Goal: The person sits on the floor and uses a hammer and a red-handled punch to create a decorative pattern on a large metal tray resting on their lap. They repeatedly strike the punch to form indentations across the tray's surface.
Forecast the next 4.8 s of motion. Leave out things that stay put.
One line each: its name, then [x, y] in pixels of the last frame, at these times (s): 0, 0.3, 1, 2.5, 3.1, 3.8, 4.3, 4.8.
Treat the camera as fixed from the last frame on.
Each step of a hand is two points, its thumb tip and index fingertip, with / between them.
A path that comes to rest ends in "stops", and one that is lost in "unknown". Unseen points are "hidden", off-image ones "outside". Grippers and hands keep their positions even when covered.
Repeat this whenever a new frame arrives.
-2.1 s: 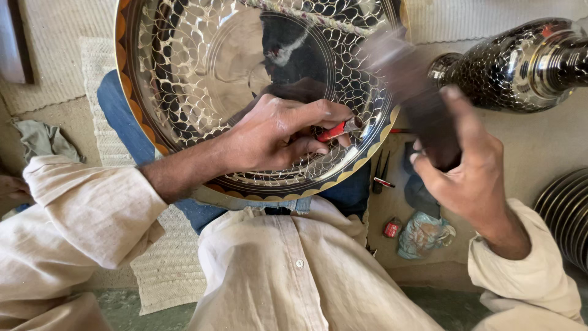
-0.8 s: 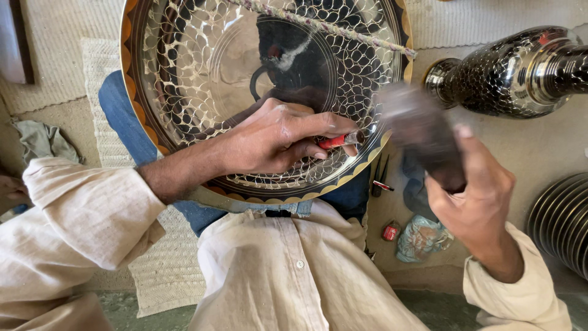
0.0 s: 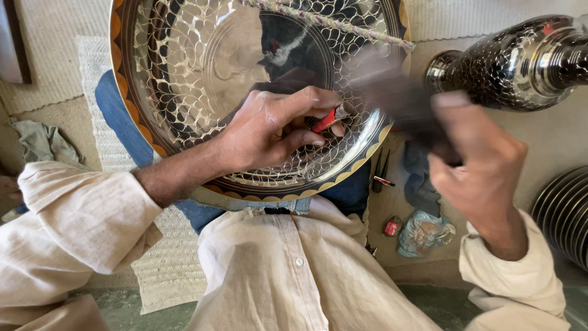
dark wooden mallet stick: [407, 106] [400, 95] [404, 86] [388, 102] [393, 110] [425, 91] [383, 69] [528, 26]
red-handled metal punch: [326, 121] [327, 120] [325, 123] [328, 120] [328, 125] [313, 92] [305, 92] [317, 94]
left hand: [323, 142]/[337, 101] [326, 141]/[338, 98] [319, 142]/[336, 101] [320, 138]/[343, 103] [322, 142]/[342, 107] [315, 106]/[322, 71] [318, 108]/[300, 72] [321, 112]/[315, 74]
right hand: [442, 148]/[447, 109] [423, 145]/[440, 89] [422, 145]/[451, 83] [434, 131]/[438, 90] [445, 135]/[439, 95] [431, 135]/[460, 91] [437, 97]/[435, 52] [464, 83]/[522, 4]

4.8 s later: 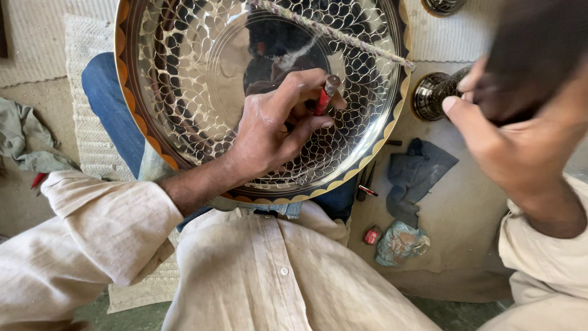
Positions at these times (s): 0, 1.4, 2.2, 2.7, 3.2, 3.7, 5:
dark wooden mallet stick: [528, 55] [427, 58] [449, 57] [416, 78] [396, 90] [408, 72] [396, 65]
left hand: [325, 118]/[323, 80] [331, 116]/[338, 74] [331, 120]/[339, 78] [329, 122]/[341, 82] [327, 124]/[343, 90] [325, 124]/[329, 81] [323, 126]/[331, 85]
right hand: [463, 102]/[527, 34] [441, 108]/[467, 40] [440, 109]/[460, 47] [443, 127]/[467, 58] [452, 119]/[446, 72] [455, 112]/[464, 62] [429, 115]/[433, 55]

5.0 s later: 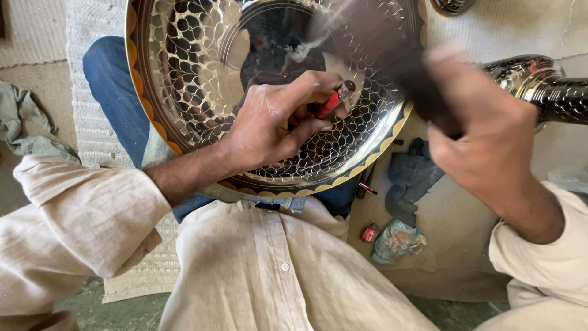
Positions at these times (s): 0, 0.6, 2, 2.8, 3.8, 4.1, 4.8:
dark wooden mallet stick: [404, 64] [458, 59] [377, 85] [423, 128] [447, 101] [406, 107] [438, 106]
red-handled metal punch: [330, 104] [329, 104] [327, 111] [221, 154] outside outside outside
large round patterned metal tray: [275, 55] [275, 55] [275, 55] [281, 85] [282, 77] [261, 72] [270, 76]
left hand: [327, 124]/[337, 83] [328, 121]/[338, 82] [327, 129]/[333, 99] [234, 167]/[214, 132] outside outside outside
right hand: [434, 117]/[444, 55] [426, 115]/[461, 39] [448, 115]/[422, 71] [364, 173]/[387, 155] [391, 125]/[424, 112] [347, 158]/[367, 146] [374, 141]/[406, 124]

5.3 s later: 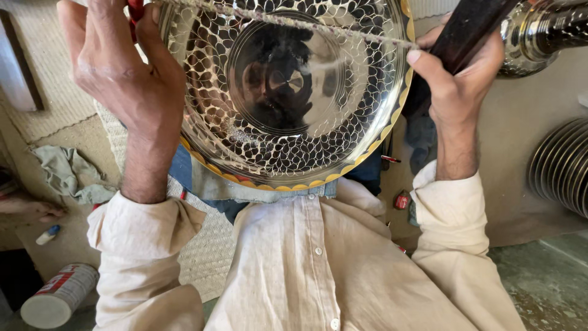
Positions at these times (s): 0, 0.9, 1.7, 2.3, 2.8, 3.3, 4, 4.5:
dark wooden mallet stick: [464, 37] [481, 99] [402, 113] [399, 98] [356, 119] [353, 116] [360, 105] [364, 109]
red-handled metal punch: [135, 13] [143, 82] [273, 135] [279, 137] [280, 138] [281, 137] stops
left hand: [133, 13]/outside [175, 101]/[134, 69] [280, 154]/[270, 107] [280, 156]/[278, 116] [281, 158]/[277, 119] [283, 159]/[279, 116] [282, 159]/[283, 118] [288, 156]/[285, 115]
right hand: [416, 55]/[449, 22] [390, 120]/[409, 108] [390, 186]/[412, 138] [391, 168]/[423, 91] [406, 164]/[382, 105] [402, 163]/[383, 97] [396, 169]/[383, 98] [391, 167]/[395, 103]

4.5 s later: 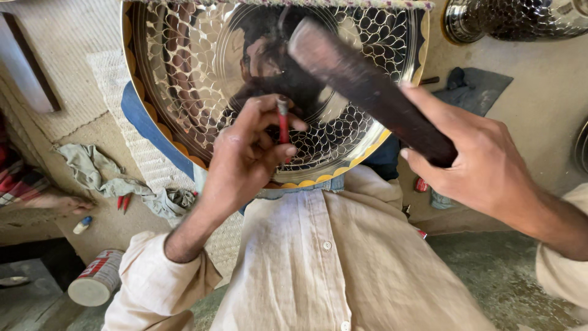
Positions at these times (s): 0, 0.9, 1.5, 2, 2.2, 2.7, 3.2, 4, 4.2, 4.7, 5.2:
dark wooden mallet stick: [373, 92] [389, 77] [374, 86] [372, 89] [373, 83] [367, 111] [374, 88] [379, 88] [373, 84] [369, 89] [392, 59]
red-handled metal punch: [283, 127] [293, 133] [296, 131] [294, 132] [295, 130] [294, 134] [294, 135] [293, 132] [294, 132] [297, 133] [300, 130]
left hand: [290, 150]/[283, 106] [294, 156]/[292, 112] [295, 155]/[292, 116] [293, 154]/[290, 115] [295, 155]/[291, 120] [293, 154]/[291, 113] [293, 159]/[296, 116] [306, 153]/[288, 108] [306, 153]/[290, 111] [308, 152]/[291, 112] [311, 150]/[295, 109]
right hand: [406, 156]/[409, 83] [422, 152]/[413, 79] [423, 155]/[393, 99] [425, 156]/[396, 94] [418, 154]/[387, 95] [422, 155]/[399, 83] [411, 153]/[403, 80] [413, 137]/[422, 74] [425, 125]/[421, 64] [432, 134]/[397, 70] [425, 131]/[399, 52]

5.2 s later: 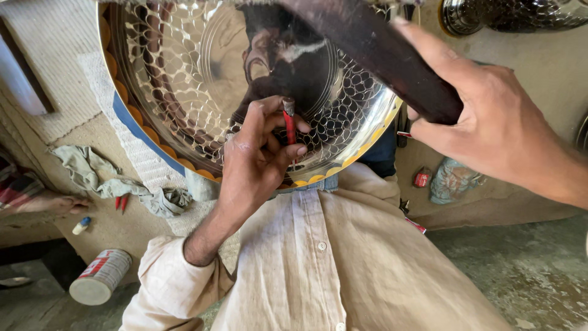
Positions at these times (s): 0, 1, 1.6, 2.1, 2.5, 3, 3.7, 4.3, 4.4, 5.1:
dark wooden mallet stick: [381, 51] [353, 93] [351, 103] [359, 87] [359, 95] [389, 59] [358, 97] [385, 65] [417, 54] [382, 61]
right hand: [417, 125]/[387, 43] [419, 127]/[381, 50] [413, 134]/[377, 66] [411, 135]/[377, 66] [414, 142]/[387, 72] [416, 140]/[406, 57] [405, 145]/[384, 77] [410, 142]/[415, 54] [417, 139]/[437, 41] [416, 139]/[402, 59]

